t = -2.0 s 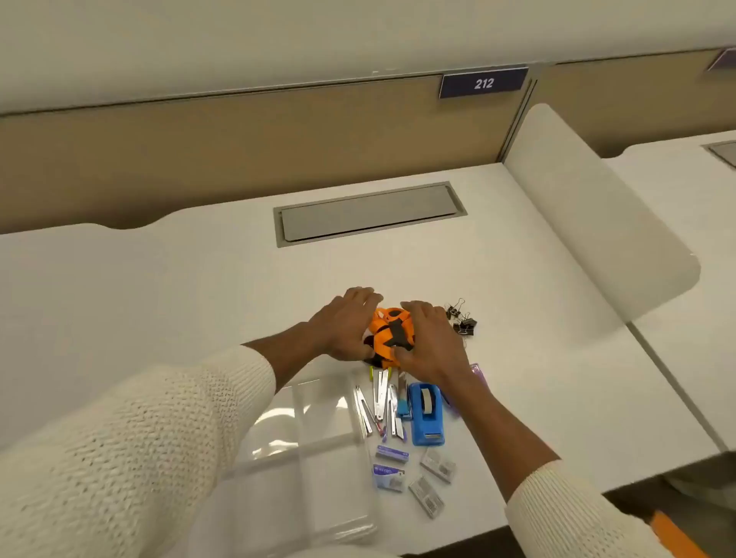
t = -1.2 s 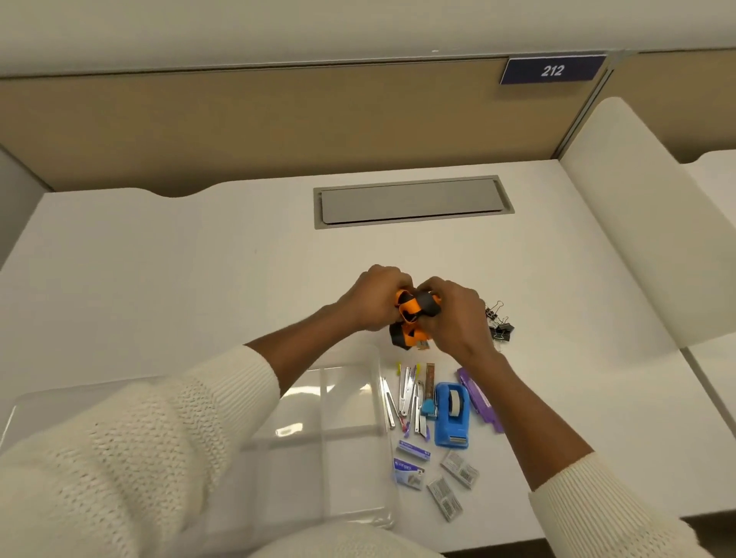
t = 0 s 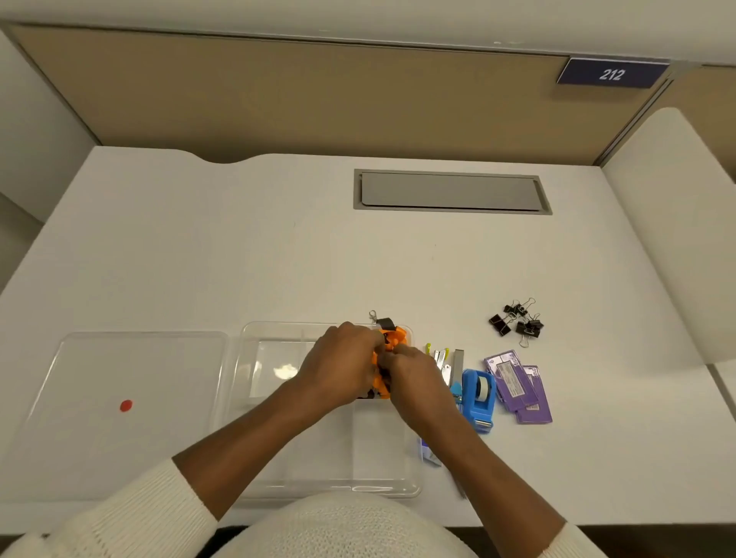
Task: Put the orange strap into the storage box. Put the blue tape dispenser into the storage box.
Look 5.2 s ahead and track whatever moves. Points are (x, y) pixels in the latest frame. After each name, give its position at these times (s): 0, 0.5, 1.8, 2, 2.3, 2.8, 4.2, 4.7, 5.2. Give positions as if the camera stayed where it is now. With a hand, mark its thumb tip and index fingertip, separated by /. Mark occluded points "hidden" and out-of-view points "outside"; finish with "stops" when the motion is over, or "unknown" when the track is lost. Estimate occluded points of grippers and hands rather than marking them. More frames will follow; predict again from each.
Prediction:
orange and black strap: (388, 354) (389, 356) (386, 354) (389, 355) (398, 342) (386, 365) stops
blue tape dispenser: (478, 399) (478, 399) (478, 399) (478, 399) (478, 399) (481, 398) (392, 452) (383, 438) (382, 449)
left hand: (369, 362)/(375, 356) (377, 377)/(387, 357) (374, 381)/(392, 358) (378, 379)/(386, 371) (411, 372)/(401, 369) (458, 390)/(487, 367) (386, 451)/(398, 435) (361, 452)/(377, 434) (364, 452)/(337, 384)
right hand: (385, 370)/(379, 368) (388, 304)/(400, 298) (381, 402)/(376, 385) (392, 395)/(382, 379) (481, 387)/(480, 380) (459, 407)/(498, 393) (373, 465)/(397, 427) (366, 468)/(392, 442) (501, 378)/(549, 397)

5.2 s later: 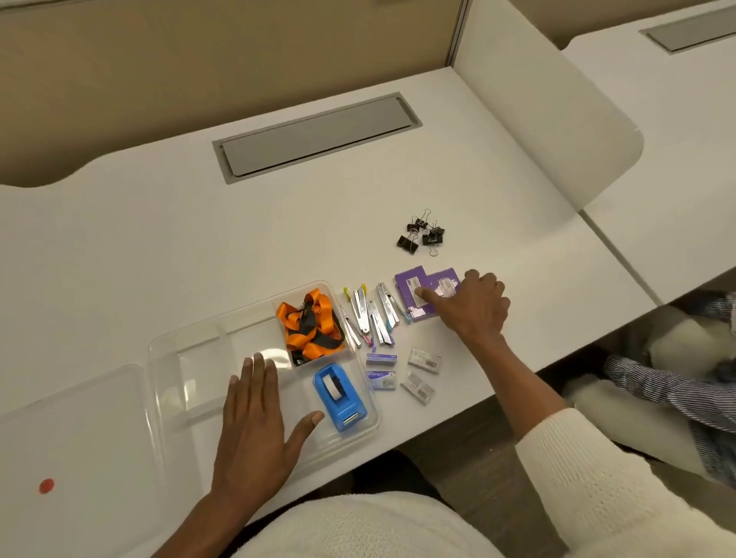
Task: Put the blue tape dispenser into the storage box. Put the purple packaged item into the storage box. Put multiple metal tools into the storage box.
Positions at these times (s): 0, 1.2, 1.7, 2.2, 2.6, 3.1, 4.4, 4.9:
purple flat packages: (425, 290) (412, 286) (411, 279) (260, 332) (247, 353) (257, 359) stops
metal staplers with pink and yellow tips: (355, 315) (355, 315) (355, 315) (355, 315) (355, 315) hidden (360, 324) (375, 304)
metal staplers with blue tips: (385, 312) (385, 312) (385, 312) (385, 312) (385, 312) (385, 312) (411, 291) (417, 287)
left hand: (316, 409)/(270, 361) (294, 438)/(233, 389) (294, 434)/(234, 387) (292, 432)/(233, 387) (290, 431)/(231, 387) (286, 426)/(226, 382) (352, 307)/(374, 281) (347, 307)/(374, 275)
right hand: (420, 290)/(465, 289) (395, 286)/(416, 279) (389, 278)/(420, 261) (236, 333)/(263, 294) (233, 359)/(251, 320) (303, 312)/(308, 297) (401, 302)/(425, 278) (403, 306)/(430, 286)

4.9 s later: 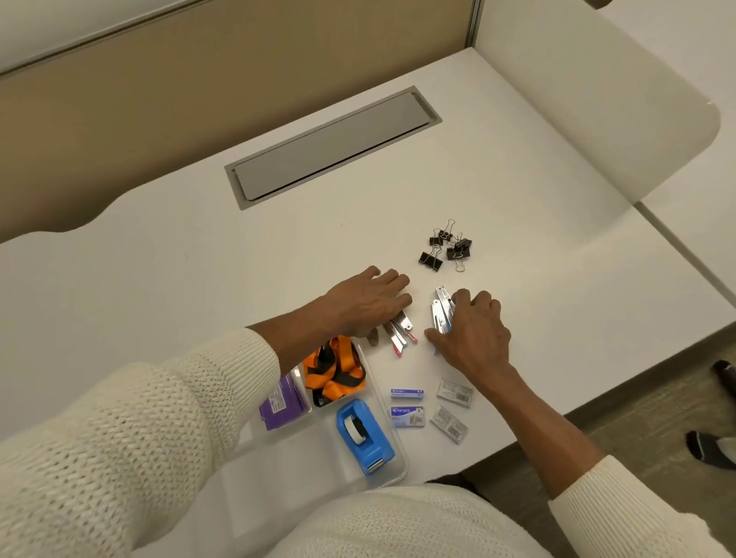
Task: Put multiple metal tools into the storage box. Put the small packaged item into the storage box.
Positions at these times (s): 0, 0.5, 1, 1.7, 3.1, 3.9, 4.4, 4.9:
metal staplers with pink and yellow tips: (398, 331) (405, 329) (369, 314) (180, 419) hidden (229, 404) stops
metal staplers with blue tips: (443, 312) (446, 312) (430, 307) (273, 407) (198, 418) (207, 420) (209, 414) (209, 414)
left hand: (368, 336)/(395, 300) (390, 332)/(395, 310) (359, 334)/(349, 311) (193, 436)/(165, 455) (189, 467)/(177, 485) (189, 468)/(183, 479) (235, 465)/(210, 446) (421, 427)/(414, 374)
right hand: (428, 334)/(458, 309) (429, 323)/(460, 311) (415, 311)/(426, 304) (255, 425)/(276, 398) (183, 437)/(207, 402) (215, 459)/(203, 445) (325, 423)/(325, 407) (430, 445)/(444, 378)

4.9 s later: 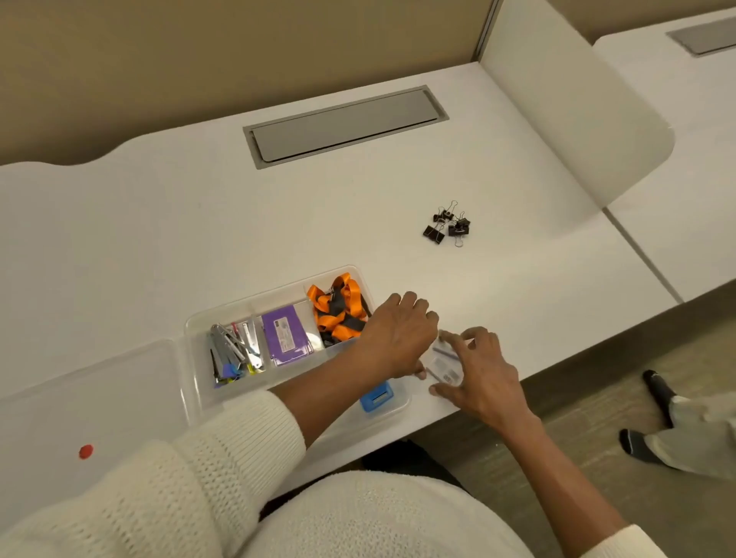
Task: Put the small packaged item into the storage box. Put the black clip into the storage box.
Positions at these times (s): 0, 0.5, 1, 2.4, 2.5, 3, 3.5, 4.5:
small blue and white staple boxes: hidden hidden (361, 327) (317, 402) stops
small grey staple boxes: (444, 361) (458, 344) (422, 315) (306, 417) stops
black binder clips: (437, 228) (437, 228) (437, 228) (437, 228) (437, 228) (437, 228) (438, 228) (421, 212)
black binder clips: (459, 228) (459, 228) (459, 228) (459, 228) (459, 228) (459, 228) (463, 224) (468, 251)
left hand: (423, 367)/(420, 322) (418, 360)/(429, 333) (379, 339)/(360, 307) (262, 352)/(244, 353) (307, 311)/(292, 316) (432, 250)/(425, 220) (437, 241)/(446, 216) (427, 224)/(425, 216)
right hand: (428, 385)/(444, 329) (444, 357)/(461, 330) (403, 330)/(420, 294) (357, 332)/(363, 318) (394, 301)/(401, 289) (458, 253)/(478, 210) (454, 229)/(457, 222) (460, 259)/(460, 246)

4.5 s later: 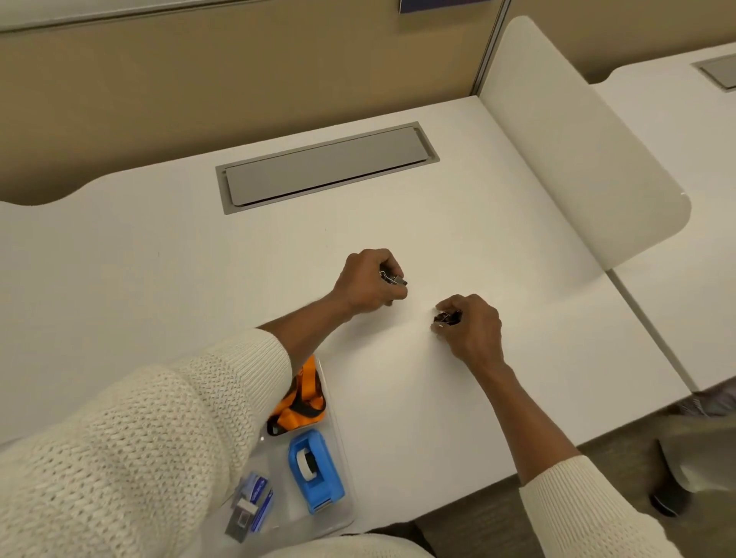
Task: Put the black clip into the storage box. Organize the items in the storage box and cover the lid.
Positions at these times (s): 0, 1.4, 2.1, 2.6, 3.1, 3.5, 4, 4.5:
small blue and white staple boxes: (258, 497) (258, 497) (258, 497) (258, 497) (258, 497) (234, 468) stops
black binder clips: (391, 277) (126, 534) (151, 524) stops
black binder clips: (446, 319) (204, 493) (170, 552) stops
left hand: (396, 293)/(395, 283) (157, 537)/(138, 518) (112, 543)/(94, 533) (108, 533)/(94, 547) (108, 537)/(98, 551) (102, 543)/(101, 550) (103, 542)/(101, 549) (112, 537)/(106, 547)
right hand: (436, 329)/(438, 313) (179, 520)/(175, 511) (215, 489)/(207, 480) (223, 530)/(215, 494) (250, 526)/(234, 494) (219, 514)/(213, 494) (230, 518)/(224, 484) (227, 513)/(226, 489)

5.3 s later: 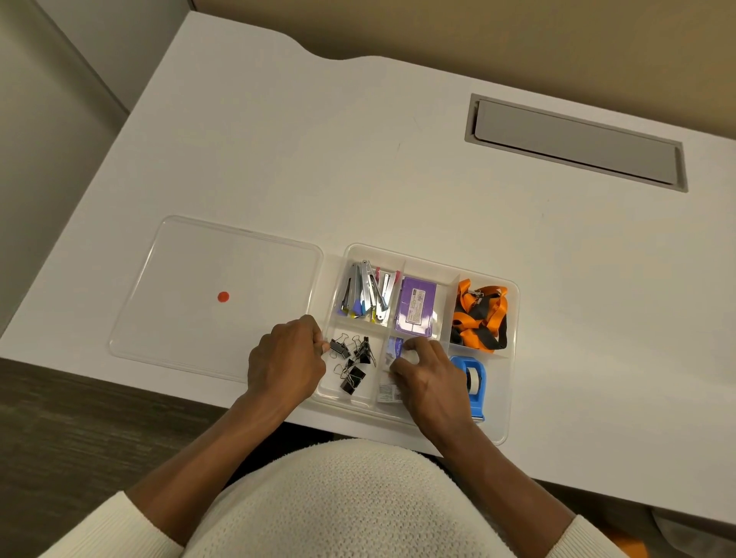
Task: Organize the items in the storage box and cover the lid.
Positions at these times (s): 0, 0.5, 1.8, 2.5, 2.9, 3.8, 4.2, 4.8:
small blue and white staple boxes: (396, 351) (394, 355) (410, 292) (402, 284) (405, 290) (402, 368) (398, 359) (388, 358)
left hand: (319, 343)/(313, 343) (318, 343)/(315, 343) (389, 277)/(416, 281) (385, 266)/(394, 263) (392, 275)/(401, 268) (314, 330)/(293, 326) (267, 322)/(248, 332) (184, 292)/(135, 287)
right hand: (394, 386)/(397, 367) (390, 393)/(396, 358) (413, 322)/(430, 304) (417, 311)/(426, 302) (417, 307)/(435, 293) (388, 389)/(402, 348) (393, 394)/(391, 362) (245, 330)/(276, 284)

